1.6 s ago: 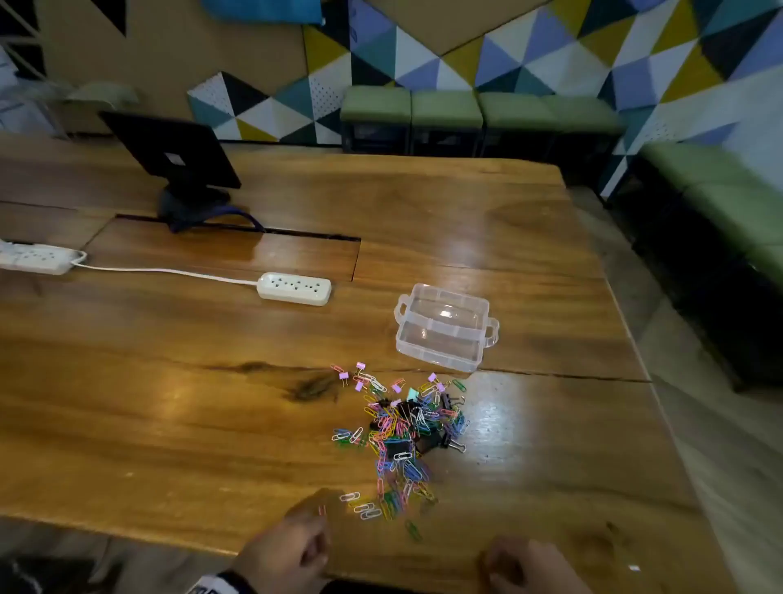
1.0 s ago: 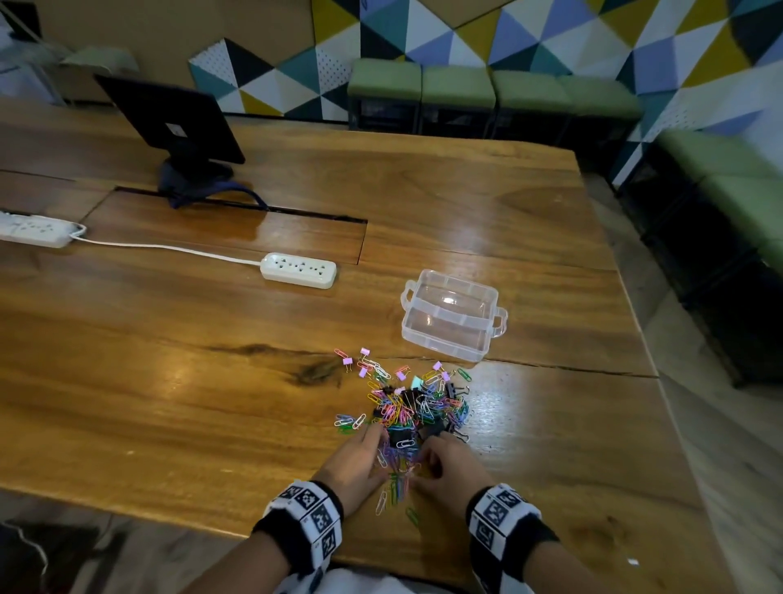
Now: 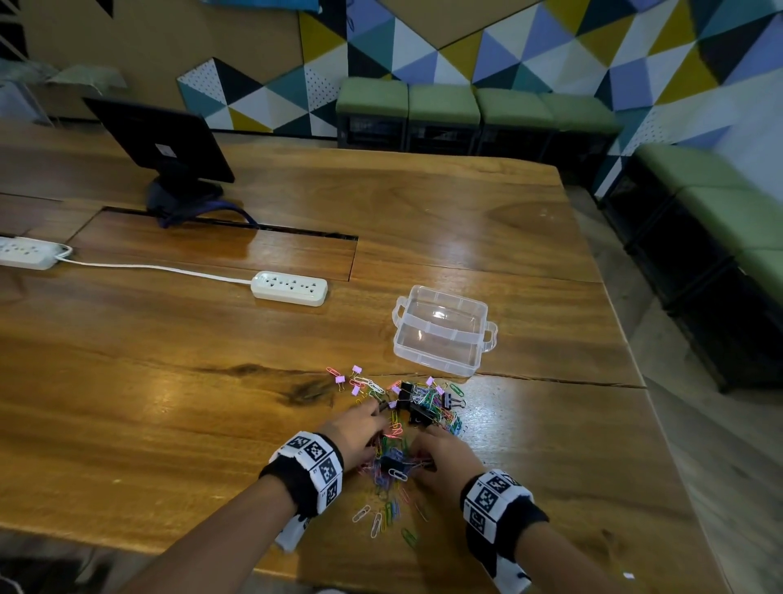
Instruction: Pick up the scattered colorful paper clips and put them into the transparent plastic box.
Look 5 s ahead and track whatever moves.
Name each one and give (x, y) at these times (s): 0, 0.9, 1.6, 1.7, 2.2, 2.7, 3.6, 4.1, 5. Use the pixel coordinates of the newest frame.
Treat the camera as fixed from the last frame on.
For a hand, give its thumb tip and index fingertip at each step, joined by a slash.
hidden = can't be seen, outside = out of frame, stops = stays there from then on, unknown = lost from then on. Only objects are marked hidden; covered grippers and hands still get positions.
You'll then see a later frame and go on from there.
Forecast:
left hand: (376, 446)/(388, 424) (380, 436)/(393, 431) (382, 422)/(394, 416) (386, 416)/(394, 410) (413, 355)/(422, 352) (409, 361)/(427, 356) (390, 456)/(398, 439) (388, 444)/(394, 438) (419, 346)/(426, 339)
right hand: (410, 465)/(408, 447) (458, 349)/(456, 341) (463, 369)/(443, 368) (461, 373)/(445, 370) (461, 430)/(455, 407) (446, 431)/(443, 411) (461, 443)/(452, 427) (469, 442)/(464, 435) (481, 381)/(464, 377)

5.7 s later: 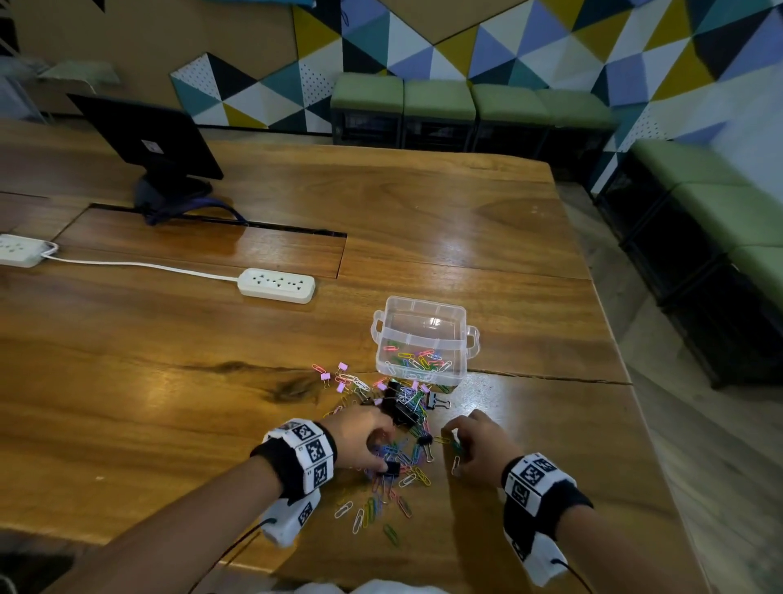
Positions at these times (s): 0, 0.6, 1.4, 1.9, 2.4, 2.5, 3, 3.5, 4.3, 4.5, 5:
colorful paper clips: (396, 470) (396, 470) (396, 470) (380, 453) (376, 462) (377, 467) (385, 487) (422, 439) (442, 360) (425, 359) (425, 359)
black binder clip: (390, 469) (383, 445) (321, 406) stops
left hand: (391, 462)/(390, 437) (392, 446)/(392, 429) (367, 458)/(367, 432) (367, 457)/(382, 426) (356, 505)/(357, 457) (363, 498)/(363, 446) (369, 507)/(379, 450) (386, 491)/(410, 447) (386, 482)/(400, 473) (390, 476)/(398, 471) (391, 469)/(399, 464)
right hand: (452, 469)/(443, 427) (432, 451)/(432, 442) (423, 491)/(412, 491) (399, 453)/(387, 439) (398, 472)/(362, 439) (394, 470)/(365, 444) (407, 474)/(398, 470) (427, 443)/(426, 437) (455, 360)/(444, 343) (460, 368)/(448, 361) (460, 432)/(452, 422)

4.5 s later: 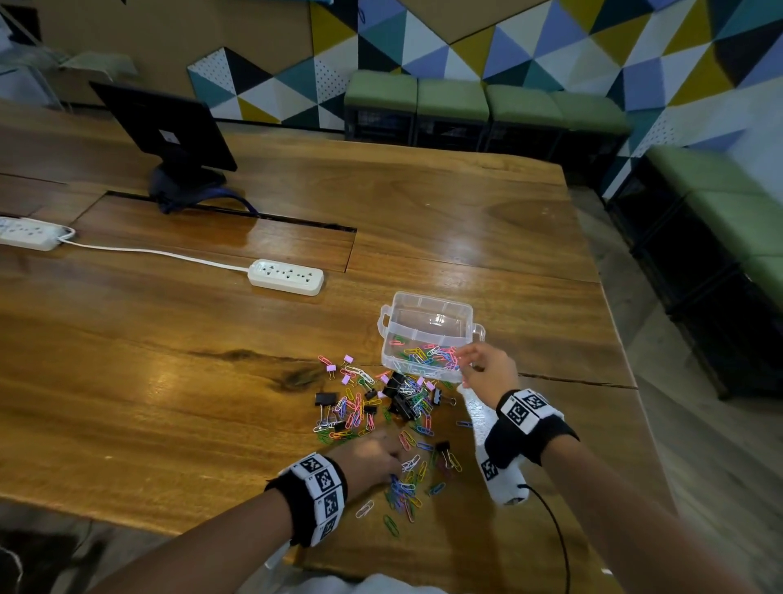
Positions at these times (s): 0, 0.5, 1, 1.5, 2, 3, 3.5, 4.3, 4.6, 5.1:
large black binder clip: (403, 407) (403, 407) (403, 407) (403, 407) (403, 407) (403, 407) (403, 407) (403, 407) (399, 407) (439, 426)
left hand: (392, 469)/(400, 464) (393, 461)/(401, 457) (380, 413)/(391, 412) (410, 350)/(416, 348) (398, 332)/(418, 326) (366, 429)/(374, 384) (351, 413)/(369, 405) (352, 409)/(378, 395) (358, 406)/(373, 400) (381, 367)/(393, 362)
right hand: (465, 364)/(454, 357) (462, 429)/(455, 419) (410, 508)/(398, 449) (414, 510)/(403, 514) (426, 497)/(414, 492) (431, 422)/(427, 417) (456, 340)/(450, 335) (437, 409)/(423, 387) (397, 425)/(401, 393) (429, 438)/(431, 414)

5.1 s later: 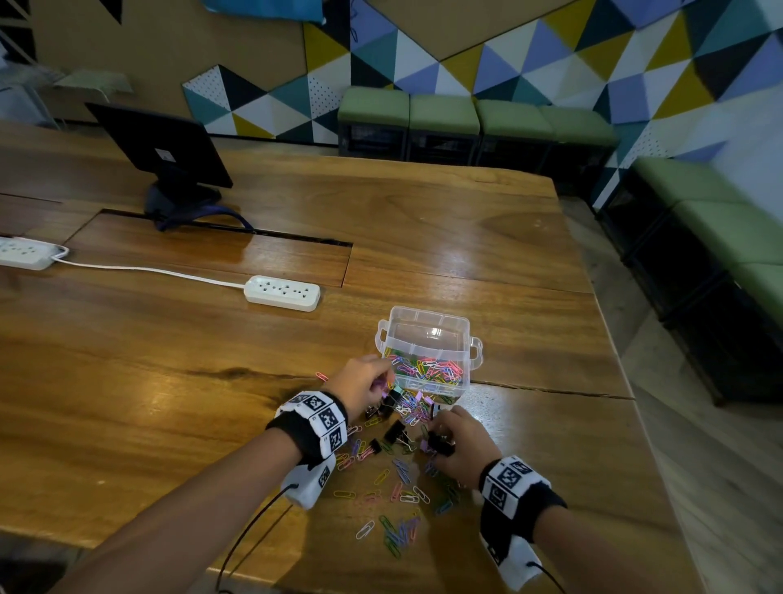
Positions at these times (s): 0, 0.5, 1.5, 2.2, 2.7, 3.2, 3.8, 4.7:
large black binder clip: (439, 443) (477, 433) hidden hidden hidden hidden hidden hidden
left hand: (379, 384)/(391, 378) (402, 347)/(408, 339) (387, 410)/(392, 402) (368, 388)/(377, 362) (380, 405)/(401, 389) (368, 401)/(374, 371) (397, 431)/(411, 426) (393, 430)/(399, 428)
right hand: (429, 455)/(431, 430) (473, 430)/(470, 421) (406, 421)/(402, 385) (429, 426)/(424, 408) (424, 444)/(424, 439) (436, 436)/(431, 433) (445, 361)/(441, 360) (455, 433)/(445, 435)

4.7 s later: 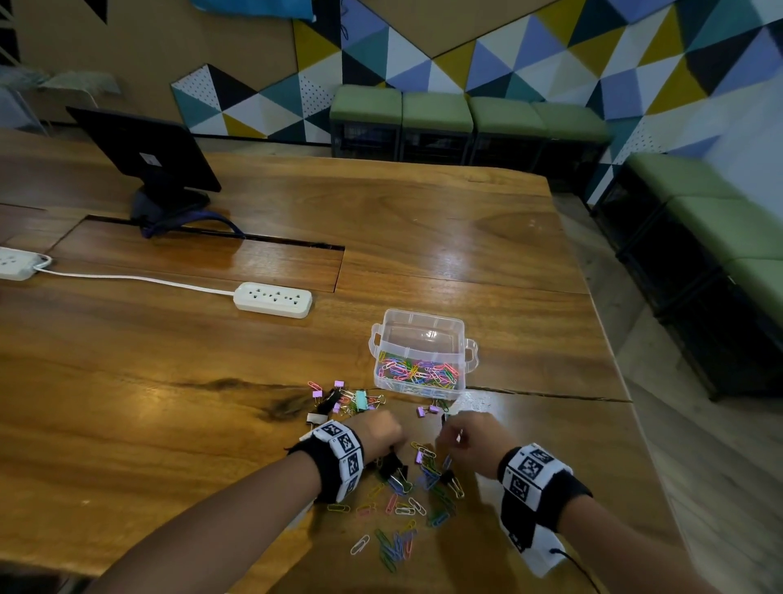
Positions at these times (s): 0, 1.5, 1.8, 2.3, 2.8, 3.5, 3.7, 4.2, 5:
left hand: (388, 439)/(394, 437) (412, 355)/(426, 348) (421, 438)/(421, 434) (407, 449)/(400, 440) (416, 461)/(418, 451) (363, 548)/(383, 497) (369, 543)/(381, 486) (422, 567)/(426, 490) (408, 498)/(432, 472)
right hand: (450, 443)/(441, 445) (426, 511)/(416, 432) (423, 484)/(422, 443) (428, 469)/(427, 454) (433, 488)/(432, 450) (438, 489)/(434, 478) (436, 493)/(436, 484) (442, 479)/(445, 477) (446, 369)/(445, 365)

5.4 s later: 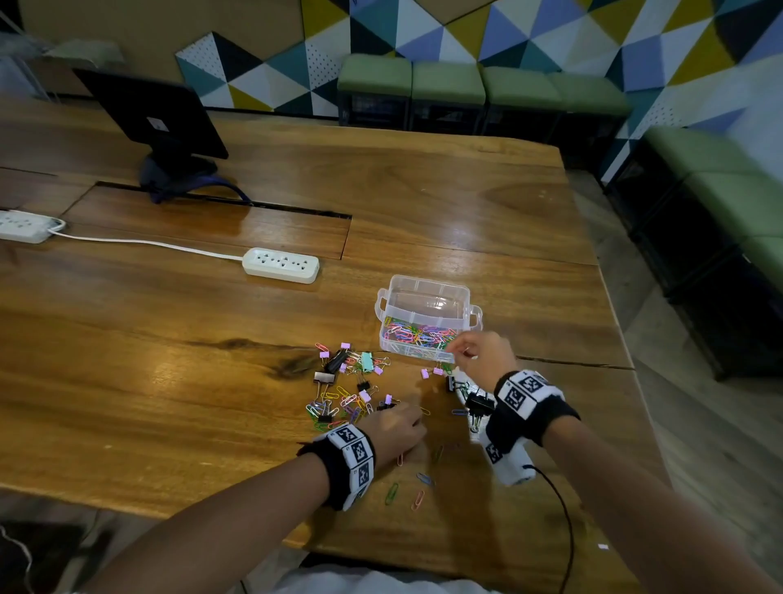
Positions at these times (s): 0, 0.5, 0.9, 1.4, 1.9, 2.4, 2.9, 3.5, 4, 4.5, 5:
left hand: (395, 440)/(407, 436) (407, 417)/(413, 415) (381, 422)/(378, 407) (365, 456)/(367, 433) (366, 467)/(373, 429) (372, 478)/(372, 437) (384, 498)/(381, 449) (377, 438)/(380, 419) (393, 499)/(429, 468) (415, 466)/(411, 459) (434, 465)/(432, 399)
right hand: (459, 351)/(447, 351) (437, 501)/(423, 452) (401, 451)/(397, 438) (413, 449)/(406, 429) (417, 495)/(413, 455) (390, 478)/(381, 412) (406, 469)/(395, 453) (421, 456)/(415, 452) (430, 433)/(432, 430) (443, 370)/(445, 366) (455, 344)/(444, 339)

